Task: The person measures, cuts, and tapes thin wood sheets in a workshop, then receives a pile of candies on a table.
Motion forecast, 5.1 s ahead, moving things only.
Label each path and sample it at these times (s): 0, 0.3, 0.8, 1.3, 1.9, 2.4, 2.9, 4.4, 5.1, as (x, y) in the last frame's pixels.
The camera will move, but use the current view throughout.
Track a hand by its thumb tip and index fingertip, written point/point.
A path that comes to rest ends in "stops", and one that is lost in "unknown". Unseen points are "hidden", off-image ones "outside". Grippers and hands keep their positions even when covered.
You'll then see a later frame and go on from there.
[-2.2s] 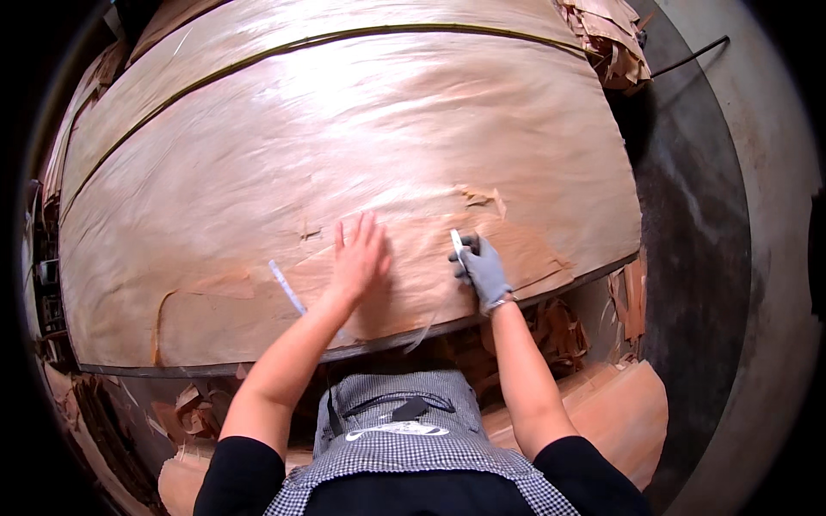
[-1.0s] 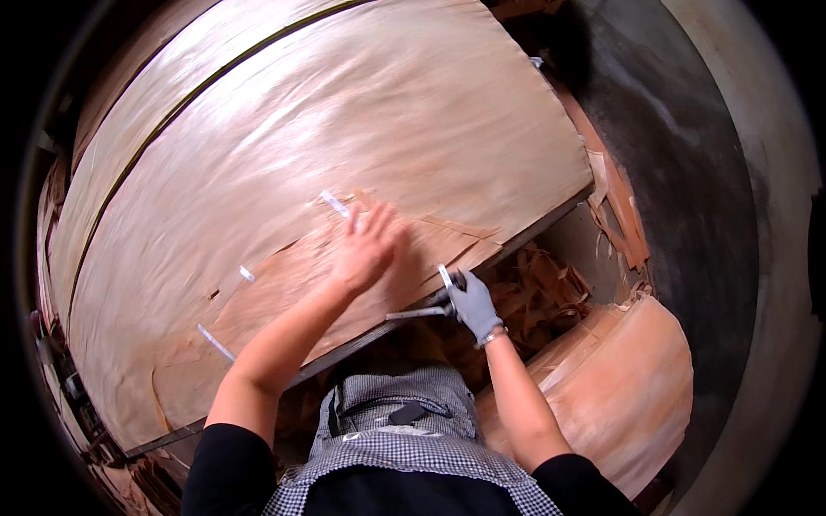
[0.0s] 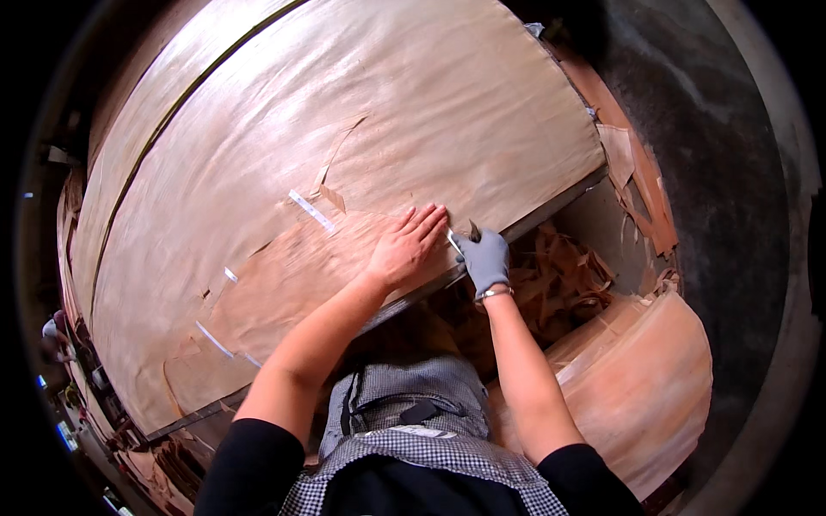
large veneer sheet with taped patch: (284, 142) (284, 142) (284, 142) (284, 142) (284, 142) (284, 142) (284, 142) (277, 119) (226, 157)
small knife: (474, 231) (477, 251) (490, 240) (423, 274) (243, 280) (425, 362) (539, 368) hidden hidden
white tape strip: (453, 241) (434, 228) stops
long curved veneer offcut: (170, 360) (170, 360) (170, 360) (170, 360) (170, 360) (187, 363) (259, 442) hidden hidden
left hand: (434, 246)/(447, 217) (446, 275)/(457, 246) (460, 256)/(477, 232) (311, 277)/(305, 255) (238, 312)/(222, 293) (189, 363)/(189, 359) (259, 389)/(244, 379) (572, 133)/(564, 126) (406, 227)/(376, 244)
right hand: (456, 234)/(463, 246) (462, 250)/(468, 254) (479, 243)/(480, 249) (408, 279)/(413, 283) (237, 293)/(253, 281) (417, 371)/(430, 370) (532, 372)/(534, 375) (587, 18)/(580, 11) outside

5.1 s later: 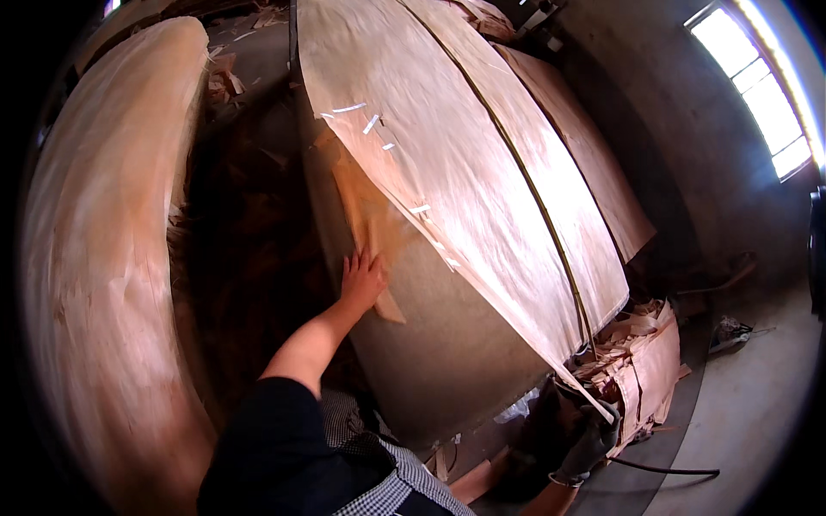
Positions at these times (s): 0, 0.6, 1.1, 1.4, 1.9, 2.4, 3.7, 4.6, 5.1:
large veneer sheet with taped patch: (465, 174) (468, 174) (504, 197) (504, 197) (504, 197) (504, 197) (468, 191) (495, 197) (508, 195)
long bamboo pole: (506, 139) (506, 139) (506, 139) (506, 139) (506, 139) (557, 193) (341, 494) (542, 382) (590, 364)
white tape strip: (384, 293) (384, 293) (384, 293) (384, 293) (384, 293) (384, 293) (384, 293) (432, 261) (547, 233)
left hand: (383, 282)/(378, 255) (292, 332)/(284, 315) (466, 385)/(470, 360) (461, 394)/(460, 368) (458, 388)/(450, 371) (512, 443)/(505, 436) (411, 415)/(387, 413) (462, 447)/(465, 431) (458, 406)/(459, 403)
right hand: (597, 408)/(596, 406) (481, 465)/(489, 451) (543, 491)/(551, 480) (559, 470)/(563, 461) (595, 407)/(596, 399) (560, 354)/(559, 353) (556, 428)/(556, 426) (565, 424)/(564, 422) (595, 368)/(588, 376)

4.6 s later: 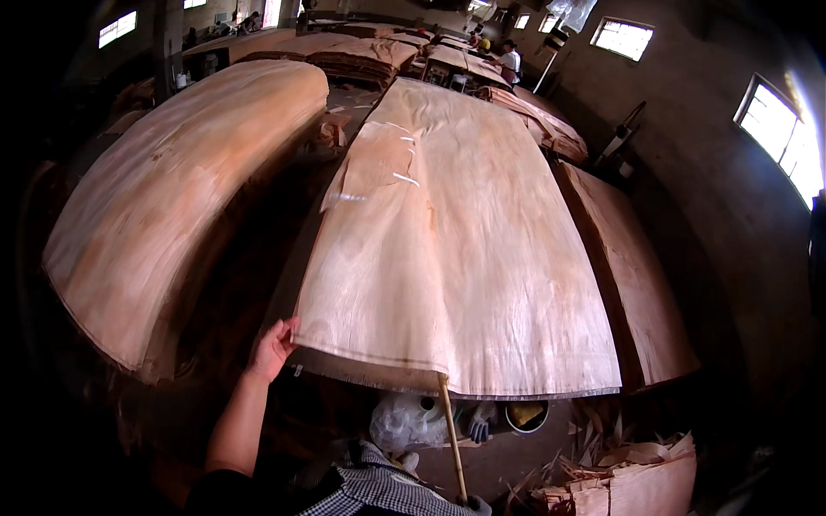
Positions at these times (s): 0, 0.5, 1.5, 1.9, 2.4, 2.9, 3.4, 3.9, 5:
large veneer sheet with taped patch: (452, 219) (476, 233) (601, 284) (626, 284) (641, 298) (649, 301) (649, 300) (637, 311) (627, 317)
long bamboo pole: (450, 426) (481, 394) hidden hidden hidden hidden hidden hidden hidden
white tape strip: (348, 197) (483, 241) (628, 297) (668, 297) (673, 303) (679, 311) (675, 321) (672, 330) (669, 327)
left hand: (279, 321)/(295, 321) (328, 353)/(333, 357) (597, 377)/(593, 381) (646, 367)/(642, 370) (624, 371)/(622, 378) (619, 388)/(615, 391) (642, 381)/(638, 380) (642, 381)/(638, 380) (625, 389)/(619, 389)
right hand: (458, 495)/(460, 494) (495, 400)/(484, 408) (674, 385)/(673, 386) (703, 370)/(703, 371) (711, 357)/(711, 357) (714, 358)/(714, 358) (702, 364)/(701, 365) (684, 375)/(685, 375) (687, 370)/(687, 370)

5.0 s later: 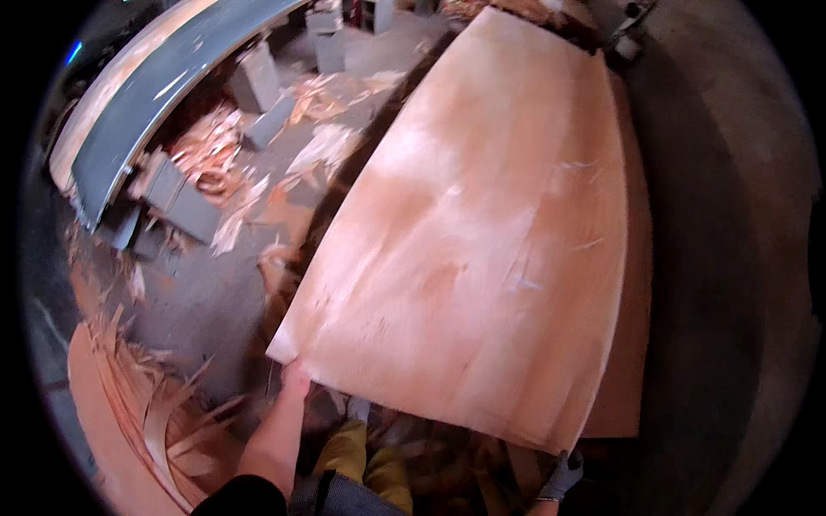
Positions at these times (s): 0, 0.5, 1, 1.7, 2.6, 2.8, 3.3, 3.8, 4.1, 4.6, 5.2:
large veneer sheet with taped patch: (478, 226) (452, 266) (456, 291) (480, 277) (103, 72) stops
long bamboo pole: hidden (547, 482) (546, 487) (532, 463) (602, 457) (638, 358) (676, 288) (538, 248) (456, 118) (206, 71) (78, 132)
left hand: (302, 352)/(301, 343) (303, 360)/(307, 361) (302, 356)/(301, 360) (331, 380)/(332, 386) (396, 400)/(406, 384) (395, 401)/(401, 382) (437, 465)/(435, 456) (328, 457)/(328, 449) (225, 437)/(229, 433) (103, 291)/(108, 278) (52, 286)/(57, 288)
right hand: (567, 449)/(574, 447) (567, 449)/(570, 445) (566, 449)/(572, 444) (494, 505)/(504, 498) (568, 483)/(574, 484) (569, 486)/(573, 488) (575, 500)/(578, 498) (519, 441)/(519, 446) (413, 391)/(416, 406) (124, 201)/(125, 206) (122, 185)/(133, 186)

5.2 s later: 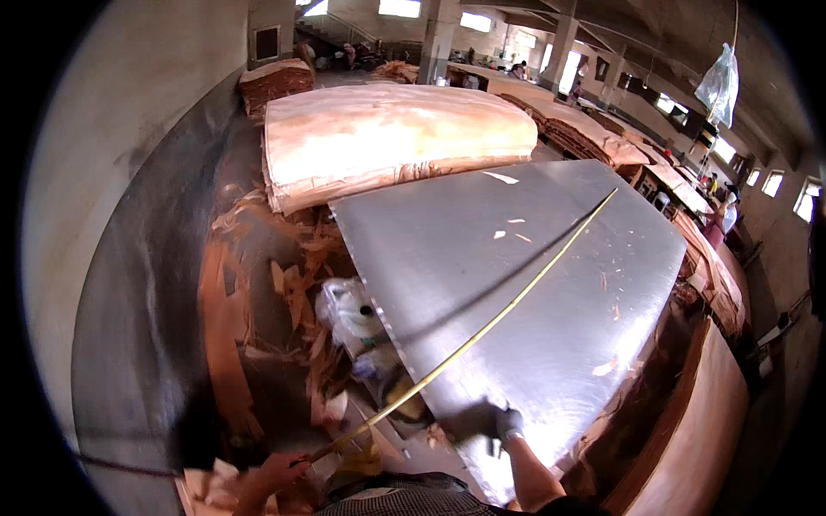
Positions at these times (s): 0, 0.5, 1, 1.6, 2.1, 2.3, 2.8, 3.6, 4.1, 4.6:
long bamboo pole: (503, 313) (433, 224) (340, 140) (309, 115) (311, 105) (307, 102) (318, 102) (322, 105) (320, 102) (325, 91)
large torn veneer sheet: (400, 129) (400, 129) (400, 129) (400, 129) (400, 129) (400, 129) (400, 129) (400, 129) (329, 113) (314, 91)
left hand: (309, 467)/(310, 463) (274, 296)/(278, 303) (221, 213)/(223, 217) (227, 160)/(230, 164) (229, 150)/(229, 156) (241, 139)/(241, 144) (261, 129)/(260, 133) (267, 131)/(266, 134) (263, 126)/(265, 128) (280, 128)/(287, 132)
right hand: (490, 409)/(497, 415) (484, 378)/(489, 384) (329, 177)/(328, 180) (296, 171)/(296, 171) (294, 196)/(289, 199) (299, 203)/(295, 208) (290, 204)/(290, 206) (283, 191)/(285, 194) (277, 176)/(276, 179) (273, 132)/(272, 135)

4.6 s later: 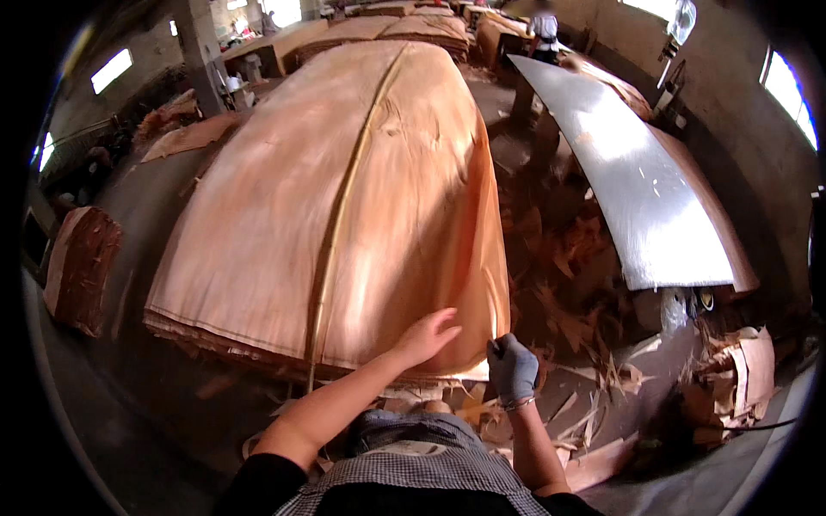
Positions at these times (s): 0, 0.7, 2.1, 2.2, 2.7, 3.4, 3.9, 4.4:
long bamboo pole: (351, 172) (351, 172) (316, 360) (322, 366) (381, 371) (376, 371) (383, 383) (382, 379)
large torn veneer sheet: (368, 181) (369, 170) (365, 218) (354, 222) (347, 223) (346, 226) (346, 226) (338, 219)
left hand: (456, 326)/(453, 314) (448, 313)/(444, 317) (241, 246)/(244, 253) (233, 264)/(236, 269) (285, 327)/(290, 327) (285, 333)/(289, 337) (275, 336)/(278, 342) (269, 297)/(275, 302)
right hand: (491, 345)/(501, 350) (492, 358)/(491, 357) (312, 389)/(306, 380) (314, 381)/(311, 371) (370, 402)/(376, 380) (365, 390)/(363, 379) (376, 401)/(382, 388) (370, 391)/(369, 378)

